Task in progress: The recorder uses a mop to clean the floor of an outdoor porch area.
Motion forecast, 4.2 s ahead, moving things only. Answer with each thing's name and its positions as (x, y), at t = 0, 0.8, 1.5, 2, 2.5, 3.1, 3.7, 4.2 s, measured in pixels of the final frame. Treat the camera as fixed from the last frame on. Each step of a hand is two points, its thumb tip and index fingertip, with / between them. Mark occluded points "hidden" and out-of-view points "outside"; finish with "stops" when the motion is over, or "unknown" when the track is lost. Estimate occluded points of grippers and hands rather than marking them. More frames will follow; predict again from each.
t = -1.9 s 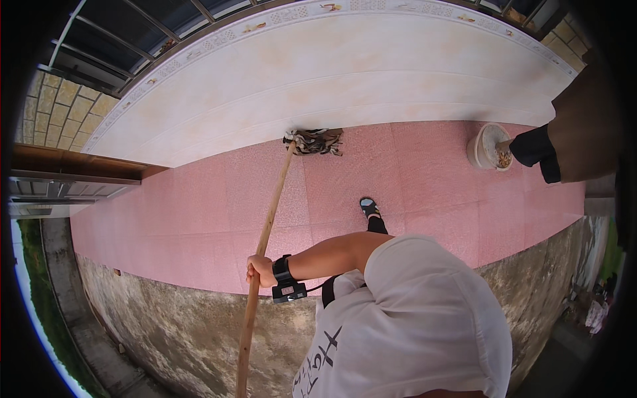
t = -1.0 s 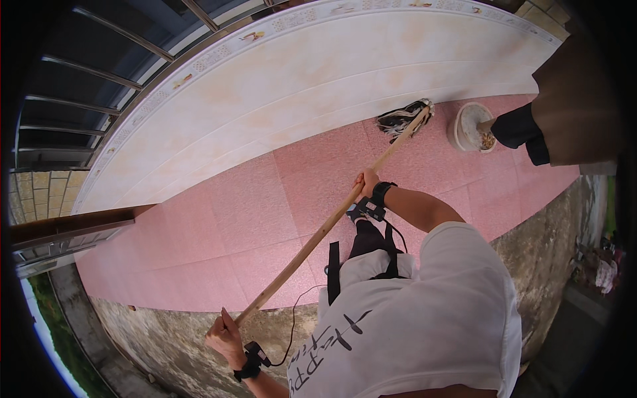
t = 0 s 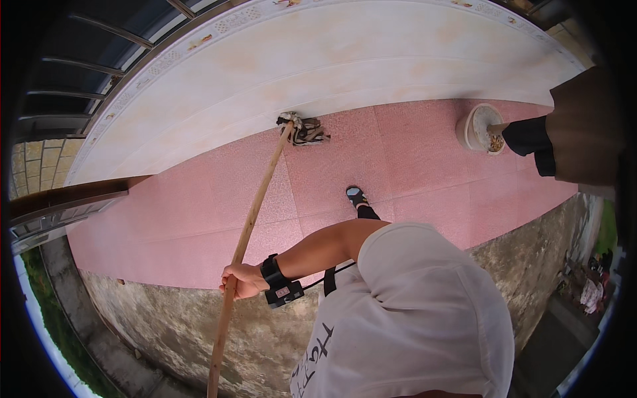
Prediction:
wooden-handled rag mop: (253, 214) (383, 142) (231, 229) (143, 241) (144, 208) (242, 175) (177, 237) (166, 248)
right hand: (222, 275)/(224, 277) (369, 150)/(371, 152) (258, 207)/(257, 211) (148, 255)/(149, 259) (132, 212)/(132, 214) (261, 163)/(273, 162) (165, 249)/(164, 238) (135, 269)/(136, 262)

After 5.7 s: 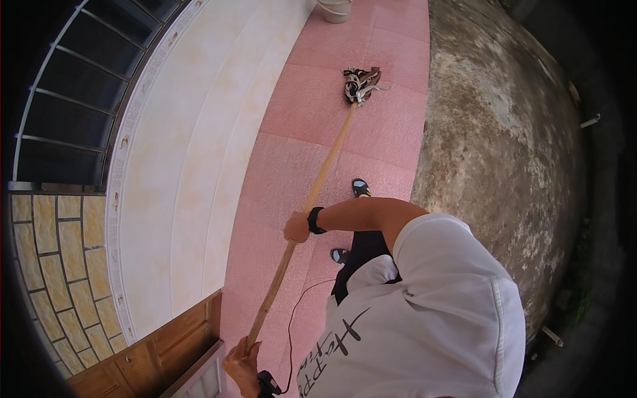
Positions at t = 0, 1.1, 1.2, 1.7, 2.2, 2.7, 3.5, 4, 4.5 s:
wooden-handled rag mop: (314, 194) (315, 241) (316, 244) (318, 235) (317, 241) (334, 201) (394, 83) (368, 159) (328, 264)
left hand: (257, 339)/(247, 336) outside outside (202, 395)/outside (205, 390)/(202, 389) (245, 347)/(243, 345) (349, 140)/(344, 138) (285, 302)/(277, 292) outside
right hand: (300, 239)/(295, 236) (274, 264)/(272, 261) (275, 264)/(273, 261) (279, 265)/(278, 261) (284, 274)/(285, 271) (309, 243)/(309, 242) (377, 110)/(374, 108) (347, 194)/(342, 191) (300, 321)/(295, 317)

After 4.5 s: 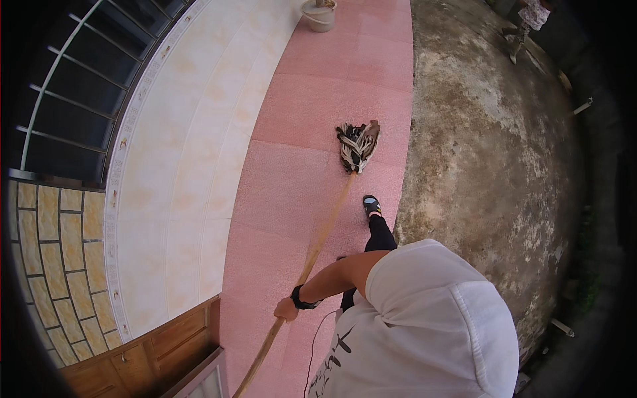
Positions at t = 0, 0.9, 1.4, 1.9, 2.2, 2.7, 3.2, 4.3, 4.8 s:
wooden-handled rag mop: (313, 259) (374, 99) (385, 120) (334, 240) (316, 281) (352, 206) (391, 144) (317, 329) (356, 254)
left hand: outside (327, 173)/(323, 176) (291, 245)/(285, 242) outside outside (230, 367)/(229, 376) (294, 288)/(288, 286) outside outside
right hand: (288, 317)/(283, 314) (356, 132)/(355, 126) (366, 151)/(365, 148) (310, 274)/(310, 272) (293, 325)/(290, 324) (333, 236)/(332, 235) (374, 170)/(374, 170) (293, 366)/(292, 364) (339, 275)/(338, 275)

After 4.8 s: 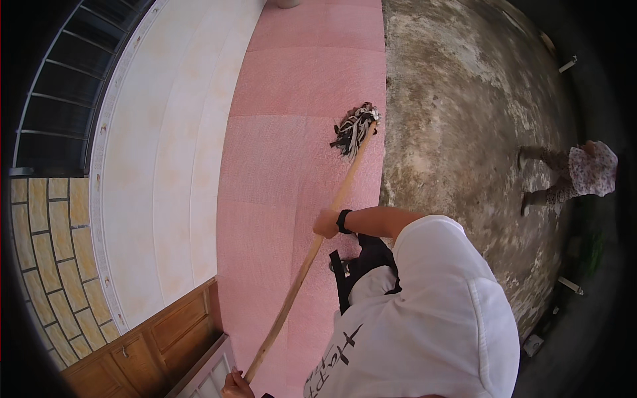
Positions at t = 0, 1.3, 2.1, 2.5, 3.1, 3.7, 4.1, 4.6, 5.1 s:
wooden-handled rag mop: (337, 201) (297, 333) (347, 257) (334, 244) (299, 337) (284, 325) (278, 236) (281, 272) (282, 354)
left hand: (236, 373)/(239, 374) outside (248, 388)/(255, 395) (269, 385)/(279, 391) outside outside (273, 352)/(268, 352) (280, 380)/(278, 378) outside
right hand: (326, 230)/(325, 230) (284, 362)/(283, 360) (339, 277)/(339, 276) (337, 261)/(336, 259) (305, 359)/(304, 358) (293, 338)/(292, 338) (290, 244)/(285, 240) (293, 282)/(291, 283) outside

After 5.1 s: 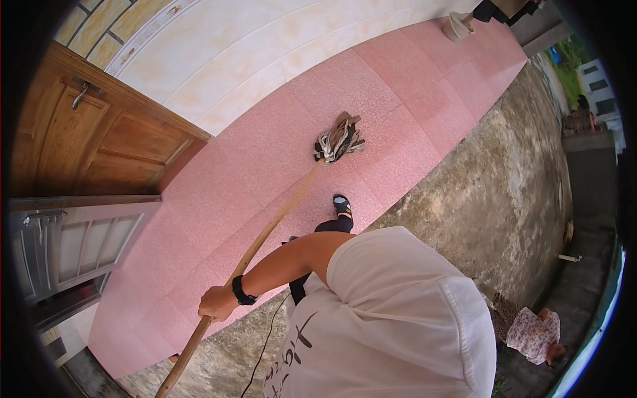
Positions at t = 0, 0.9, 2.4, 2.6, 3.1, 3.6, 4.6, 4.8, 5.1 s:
wooden-handled rag mop: (259, 242) (350, 81) (250, 140) (290, 82) (316, 54) (233, 162) (224, 166) (272, 106) (339, 66)
left hand: outside (261, 144)/(256, 143) (122, 274)/(127, 289) (178, 178)/(168, 180) (247, 120)/(241, 117) (178, 332)/(177, 337) (101, 320)/(105, 338) (137, 200)/(132, 222) (231, 106)/(222, 118)
right hand: (215, 320)/(212, 313) (336, 108)/(334, 106) (229, 182)/(226, 183) (270, 114)/(267, 115) (305, 83)/(303, 83) (225, 207)/(226, 208) (203, 213)/(202, 212) (253, 141)/(252, 141) (324, 96)/(321, 96)

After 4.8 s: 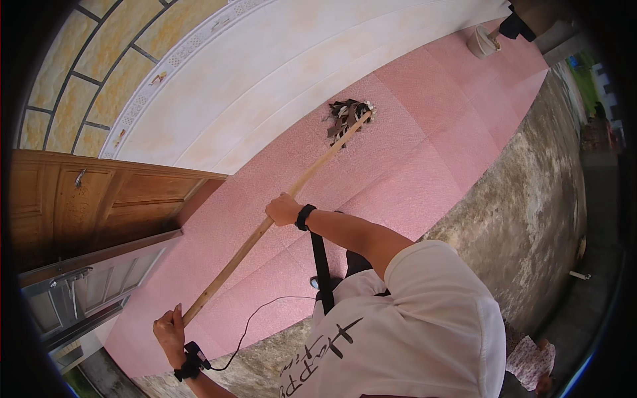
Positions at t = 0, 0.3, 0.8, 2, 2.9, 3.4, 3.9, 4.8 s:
wooden-handled rag mop: (297, 187) (371, 138) (305, 222) (288, 239) (353, 233) (253, 328) (276, 302) (421, 246)
left hand: (177, 304)/(177, 322) (255, 217)/(246, 228) (213, 349)/(215, 359) (158, 377)/(166, 390) (207, 356)/(207, 371) outside unknown
right hand: (278, 214)/(277, 213) (351, 156)/(348, 156) (291, 246)/(291, 244) (260, 274)/(259, 272) (327, 237)/(325, 235) (246, 351)/(245, 351) (252, 335)/(249, 333) (390, 238)/(388, 235)

